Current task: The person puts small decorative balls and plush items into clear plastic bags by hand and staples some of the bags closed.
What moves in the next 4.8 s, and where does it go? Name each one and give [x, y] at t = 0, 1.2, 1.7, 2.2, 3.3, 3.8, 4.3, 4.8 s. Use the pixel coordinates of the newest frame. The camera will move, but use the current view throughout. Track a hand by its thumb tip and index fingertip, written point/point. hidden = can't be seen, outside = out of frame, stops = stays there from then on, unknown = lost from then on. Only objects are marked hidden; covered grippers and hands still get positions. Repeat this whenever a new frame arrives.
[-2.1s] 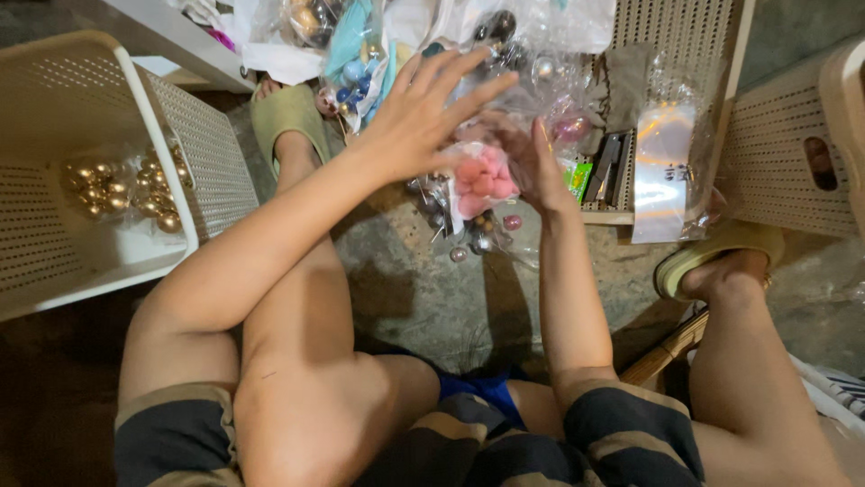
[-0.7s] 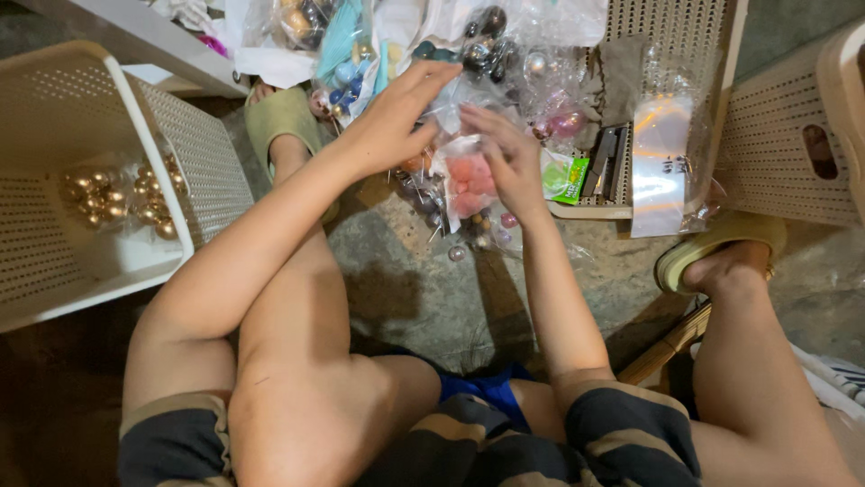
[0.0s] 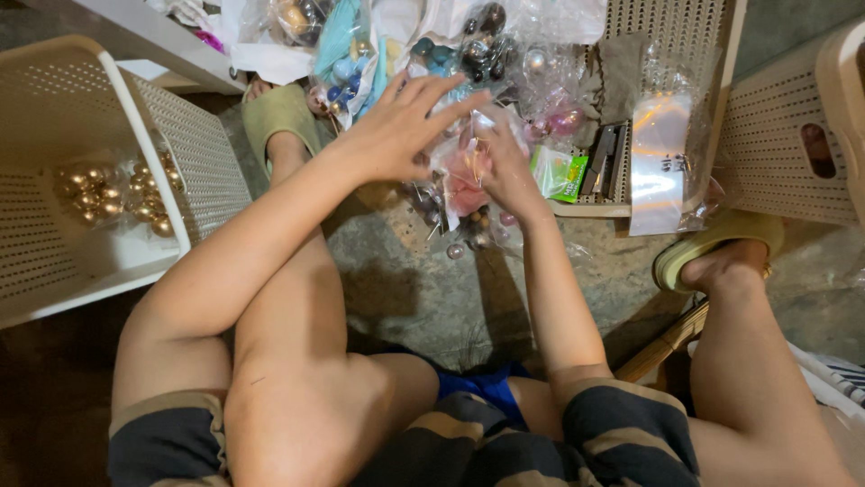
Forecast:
clear bag of orange ball picks: [415, 156] [415, 156] [415, 156] [415, 156] [534, 114] [491, 132] [468, 131] [460, 143]
bag of pink pom-poms: [466, 183] hidden [468, 187] [474, 164] [453, 176] stops
left hand: [426, 175]/[479, 92] [472, 233]/[534, 163] [456, 172]/[468, 155] [398, 83]/[374, 88] [472, 144]/[486, 70] [491, 158]/[478, 113] [467, 145]/[469, 111] [471, 148]/[461, 123]
right hand: [458, 159]/[468, 122] [459, 174]/[448, 146] [476, 158]/[465, 146] [442, 163]/[438, 125] [561, 105]/[566, 74] [516, 115]/[519, 107] [505, 128]/[501, 110] [486, 130]/[486, 132]

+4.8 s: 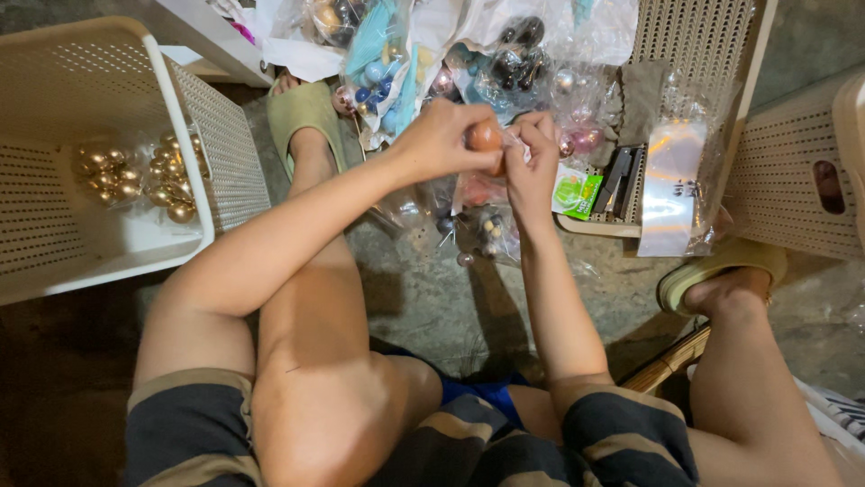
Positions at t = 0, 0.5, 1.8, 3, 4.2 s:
clear bag of orange ball picks: [487, 152] [487, 142] [499, 150] [508, 157] [486, 140]
left hand: [496, 158]/[487, 133] [504, 135]/[483, 118] [486, 143]/[465, 137] [512, 141]/[503, 137] [500, 90]/[483, 107]
right hand: [509, 141]/[508, 143] [521, 144]/[512, 149] [538, 139]/[530, 147] [543, 125]/[537, 127] [525, 136]/[524, 123]

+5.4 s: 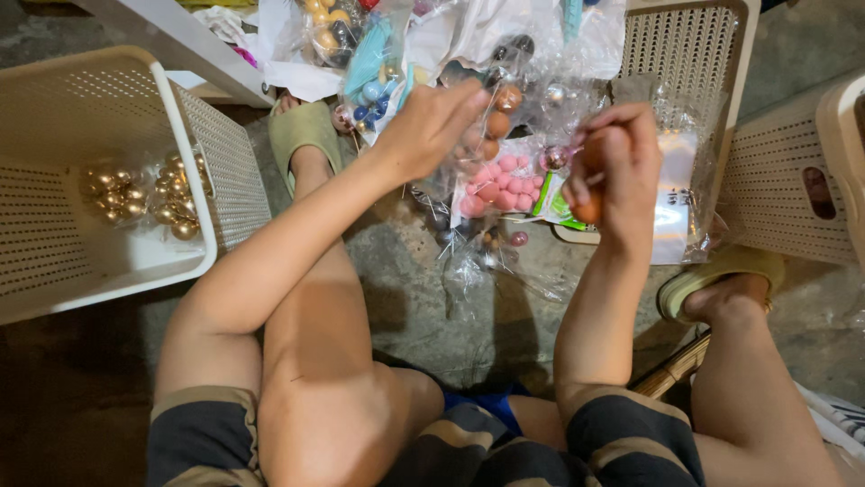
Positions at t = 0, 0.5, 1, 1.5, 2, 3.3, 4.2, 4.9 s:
clear bag of orange ball picks: [487, 129] [492, 109] [495, 110] [495, 110] [490, 121] [485, 140] [496, 147] [492, 147]
bunch of large orange ball picks: [588, 183] [573, 177] [545, 195] hidden hidden hidden hidden hidden
left hand: [477, 99]/[474, 109] [492, 150]/[502, 127] [491, 152]/[498, 143] [498, 147]/[507, 127] [458, 133]/[448, 133] [446, 170]/[435, 162] [482, 166]/[459, 154] [475, 168]/[459, 156]
right hand: [608, 129]/[602, 126] [586, 123]/[576, 118] [552, 130]/[532, 139] [517, 157]/[509, 145] [515, 171]/[516, 173] [536, 113]/[535, 100] [501, 148]/[524, 124] [550, 128]/[551, 121]

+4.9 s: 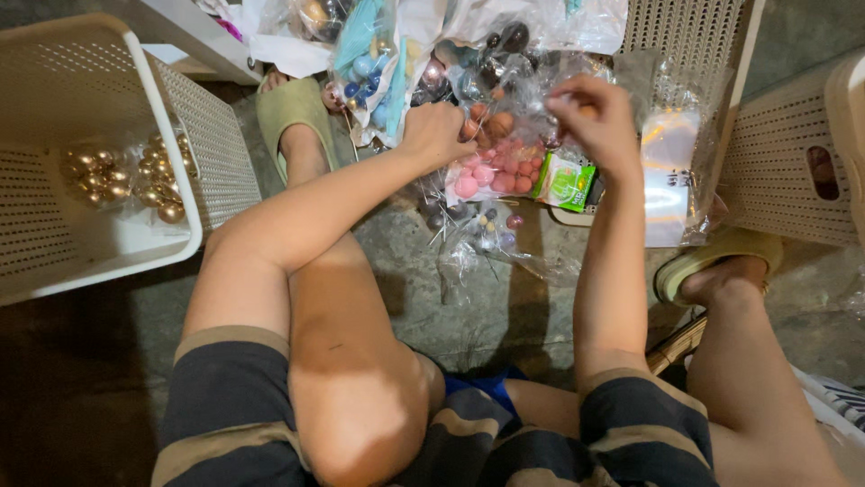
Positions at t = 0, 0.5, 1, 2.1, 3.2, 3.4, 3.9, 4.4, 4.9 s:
clear bag of orange ball picks: [489, 126] [483, 124] [483, 127] [498, 122] [445, 137] [434, 143] [431, 147] [432, 150] [460, 141]
orange ball on a stick: hidden hidden hidden hidden hidden hidden [502, 123] [465, 105] hidden
left hand: [471, 149]/[455, 137] [470, 149]/[459, 138] [470, 150]/[461, 139] [476, 139]/[462, 122] [456, 112]/[460, 103] [449, 123]/[457, 103] [447, 120]/[442, 105] [447, 125]/[461, 92] [445, 85]/[453, 70]
right hand: [548, 106]/[550, 98] [506, 109]/[503, 86] [486, 108]/[501, 97] [529, 106]/[538, 101] [493, 106]/[496, 99] [462, 122]/[465, 108] [527, 71]/[515, 88] [461, 106]/[474, 86] [562, 142]/[539, 129]

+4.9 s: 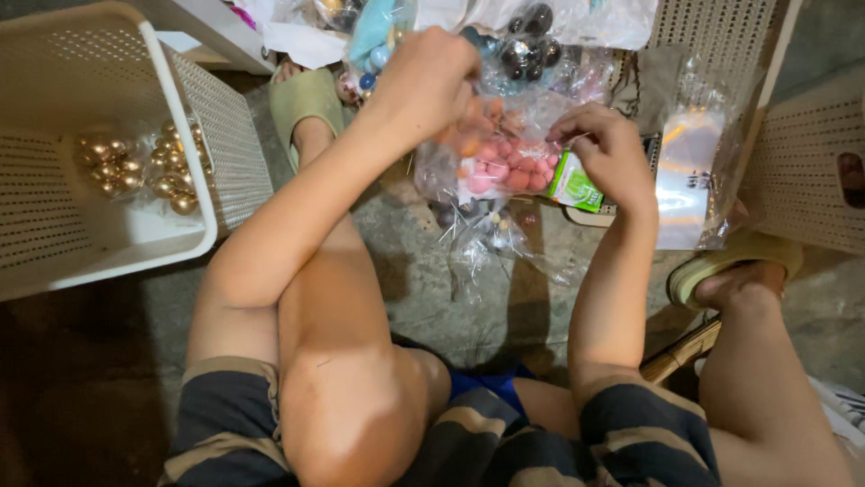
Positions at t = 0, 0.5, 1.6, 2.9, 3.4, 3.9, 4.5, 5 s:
clear bag of orange ball picks: [480, 138] [478, 130] [513, 126] [504, 131] [487, 118] [503, 132] [505, 138] [538, 163]
left hand: [467, 79]/[476, 63] [477, 79]/[483, 77] [516, 132]/[520, 126] [530, 122]/[522, 111] [522, 123]/[509, 114] [524, 88]/[514, 92] [515, 104]/[521, 101] [531, 160]/[521, 169]
right hand: [585, 141]/[561, 127] [542, 126]/[525, 100] [675, 84]/[660, 81] [574, 17]/[572, 42] outside/[563, 31] [538, 114]/[506, 93] [504, 143]/[519, 117] [546, 125]/[556, 141]

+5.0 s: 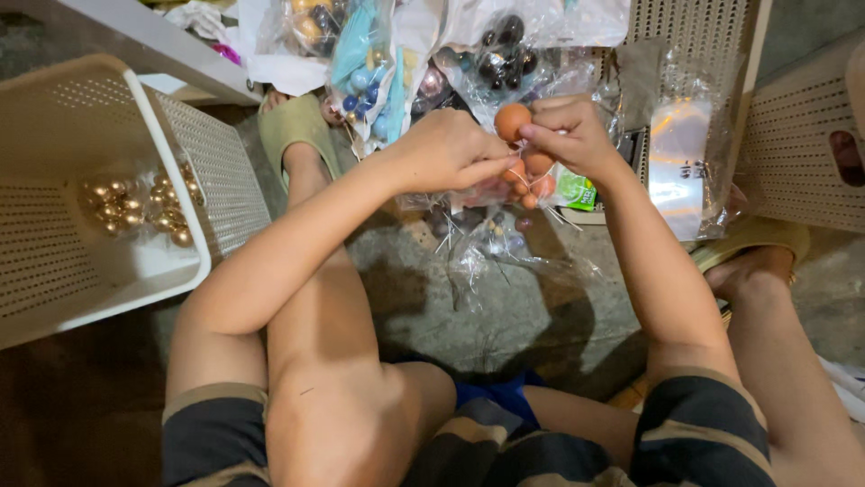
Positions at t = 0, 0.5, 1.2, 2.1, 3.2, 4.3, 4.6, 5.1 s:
clear bag of orange ball picks: [520, 165] [499, 145] [474, 136] [481, 118] [473, 121] [495, 131] [486, 138] [483, 142]
left hand: [511, 164]/[503, 173] [488, 152]/[489, 146] [478, 116]/[487, 98] [474, 121]/[470, 92] [460, 114]/[462, 90] [489, 103]/[483, 92] [482, 111]/[460, 94] [482, 100]/[456, 89]
right hand: [526, 127]/[539, 141] [494, 129]/[514, 112] [483, 126]/[491, 78] [537, 104]/[540, 84] [532, 103]/[489, 93] [513, 116]/[494, 87] [530, 115]/[499, 109] [519, 134]/[495, 114]

